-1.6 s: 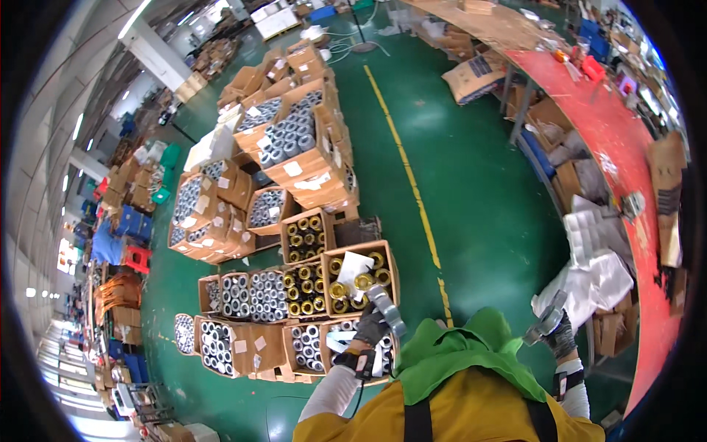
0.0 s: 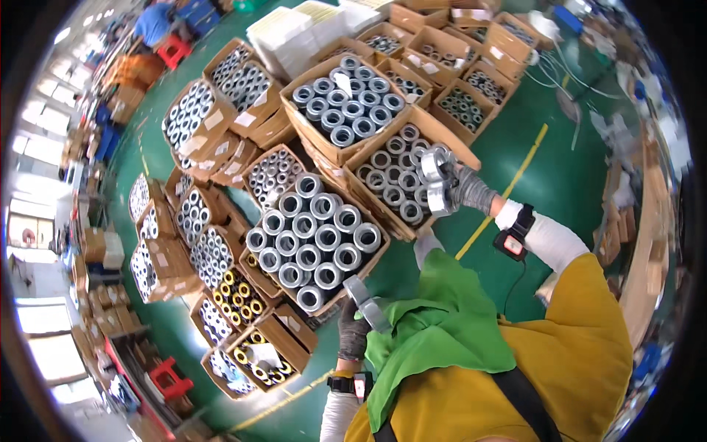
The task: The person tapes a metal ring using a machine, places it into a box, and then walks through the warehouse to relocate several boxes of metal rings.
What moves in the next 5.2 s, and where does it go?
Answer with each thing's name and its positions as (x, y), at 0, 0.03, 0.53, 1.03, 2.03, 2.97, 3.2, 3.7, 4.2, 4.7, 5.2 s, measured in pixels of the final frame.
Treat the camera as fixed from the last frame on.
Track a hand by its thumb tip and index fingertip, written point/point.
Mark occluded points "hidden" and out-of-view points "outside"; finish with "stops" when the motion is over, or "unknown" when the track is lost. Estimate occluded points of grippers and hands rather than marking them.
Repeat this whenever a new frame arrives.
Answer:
bunch of silver metal rings: (367, 304) (369, 303) (407, 277) (398, 296) (417, 275) (420, 272) (418, 266) (420, 148) (411, 151) hidden hidden
bunch of silver metal rings: (437, 180) (433, 173) (400, 152) (403, 153) (442, 173) (435, 169) (432, 175) hidden hidden hidden hidden
left hand: (372, 308)/(364, 294) (375, 307)/(366, 293) (416, 279)/(401, 272) (410, 297)/(389, 290) (419, 287)/(409, 268) (422, 282)/(413, 265) (421, 274)/(410, 259) (425, 156)/(414, 145) (422, 152)/(412, 141) (346, 214)/(343, 210) (378, 174)/(376, 171)
right hand: (443, 189)/(439, 172) (441, 181)/(435, 165) (403, 162)/(401, 144) (407, 161)/(407, 143) (449, 183)/(446, 171) (423, 175)/(418, 162) (437, 193)/(429, 186) (436, 182)/(427, 166) (442, 193)/(438, 182) (419, 199)/(410, 191) (413, 207)/(410, 199)

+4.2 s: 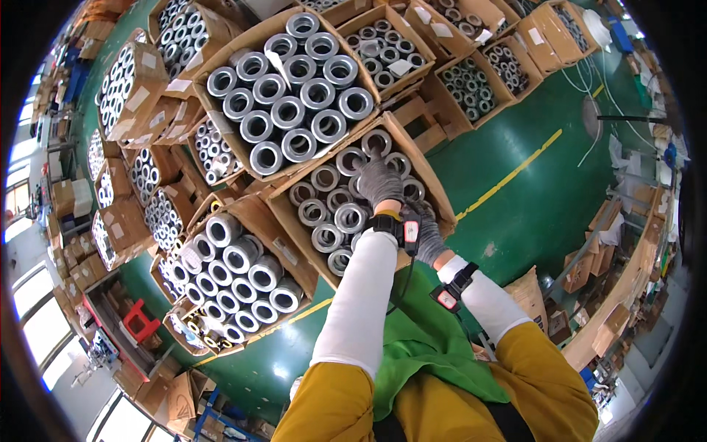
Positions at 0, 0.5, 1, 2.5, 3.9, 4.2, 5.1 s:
left hand: (384, 172)/(375, 150) (262, 266)/(261, 257) (312, 205)/(312, 196) (342, 300)/(342, 292) (351, 320)/(350, 316) (331, 340)/(329, 335) (384, 315)/(381, 309)
right hand: (395, 229)/(396, 210) (360, 242)/(351, 228) (355, 237)/(355, 224) (328, 204)/(337, 186) (366, 247)/(365, 240) (352, 283)/(349, 277) (479, 277)/(477, 267)

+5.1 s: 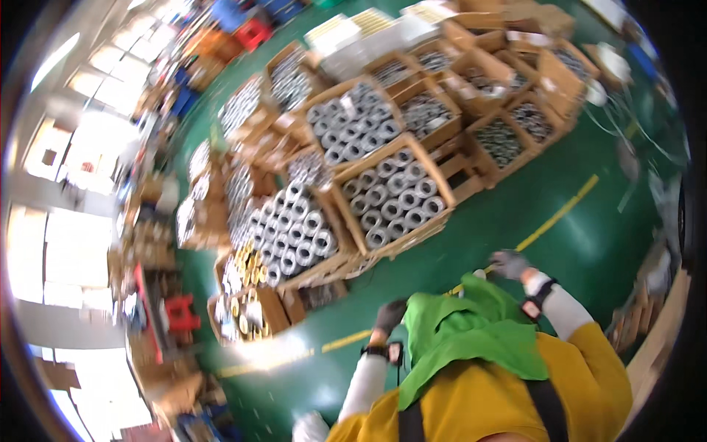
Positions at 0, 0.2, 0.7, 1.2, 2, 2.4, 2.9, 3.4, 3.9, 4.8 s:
left hand: (404, 306)/(403, 303) (425, 269)/(423, 266) (428, 199)/(426, 194) (371, 144)/(361, 138) (370, 139)/(355, 139) (369, 140)/(355, 139) (368, 139)/(354, 139) (369, 142)/(354, 140) (377, 145)/(360, 139) (277, 214)/(267, 221)
right hand: (492, 271)/(491, 264) (534, 257)/(533, 253) (558, 232)/(557, 231) (508, 161)/(508, 160) (477, 155)/(479, 157) (477, 154)/(477, 158) (478, 160)/(478, 162) (479, 159)/(478, 161) (498, 166)/(496, 165) (524, 168)/(523, 167)

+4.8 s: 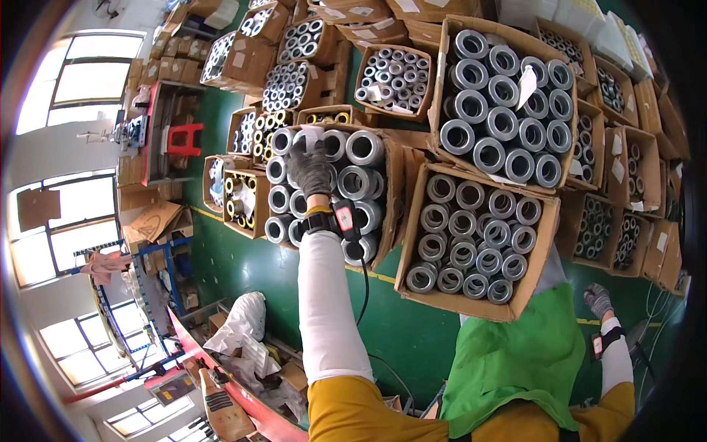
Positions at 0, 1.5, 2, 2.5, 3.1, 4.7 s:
left hand: (316, 145)/(298, 144) (302, 152)/(303, 155) (304, 155)/(306, 160) (286, 156)/(278, 152) (374, 320)/(377, 315) (385, 376)/(387, 374)
right hand: (585, 295)/(587, 291) (336, 161)/(339, 150) (340, 169)/(344, 157) (341, 165)/(340, 149) (551, 258)/(556, 254) (530, 322)/(532, 319)

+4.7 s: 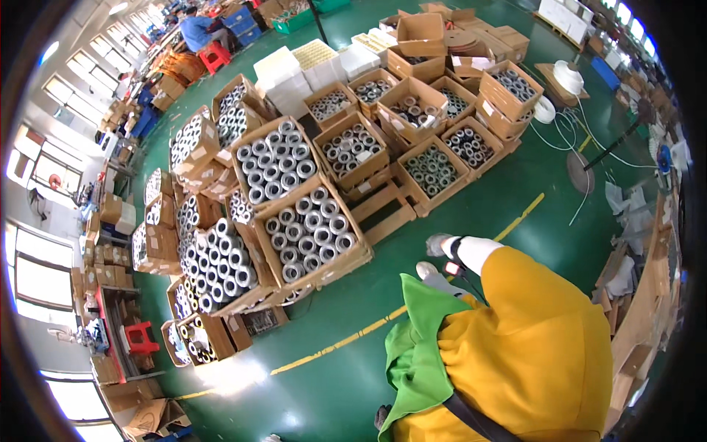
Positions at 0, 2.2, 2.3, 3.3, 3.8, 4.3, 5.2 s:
left hand: (384, 394)/(386, 393) outside (213, 433)/(215, 431) (184, 422)/(186, 422) (130, 356)/(132, 356) (136, 338)/(137, 336) (142, 273)/(144, 274)
right hand: (430, 251)/(433, 250) (249, 352)/(252, 347) (248, 364)/(252, 361) (174, 356)/(178, 354) (192, 363)/(196, 361) (163, 334)/(166, 335) (156, 315)/(160, 318)

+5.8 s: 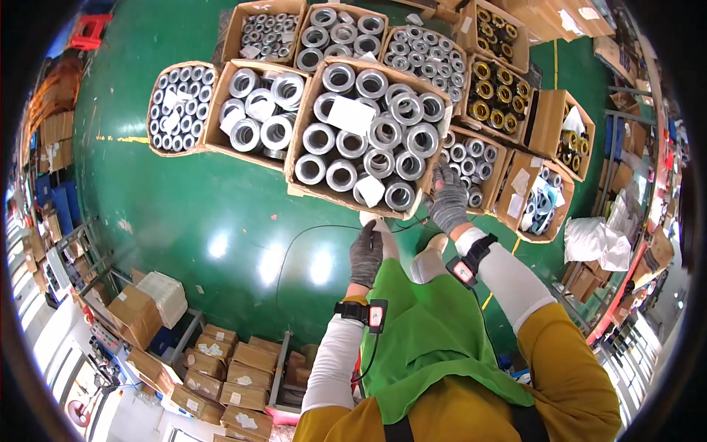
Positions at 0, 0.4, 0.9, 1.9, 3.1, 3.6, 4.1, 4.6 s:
left hand: (377, 236)/(373, 225) (383, 226)/(368, 194) (383, 228)/(374, 199) (320, 254)/(319, 253) (361, 292)/(360, 285) (239, 324)/(239, 317) (196, 322)/(199, 319) (130, 275)/(133, 274)
right hand: (425, 197)/(436, 166) (427, 199)/(432, 172) (431, 189)/(433, 172) (448, 239)/(447, 231) (465, 330)/(462, 333) (405, 241)/(403, 237) (248, 133)/(250, 133) (165, 175)/(170, 168)

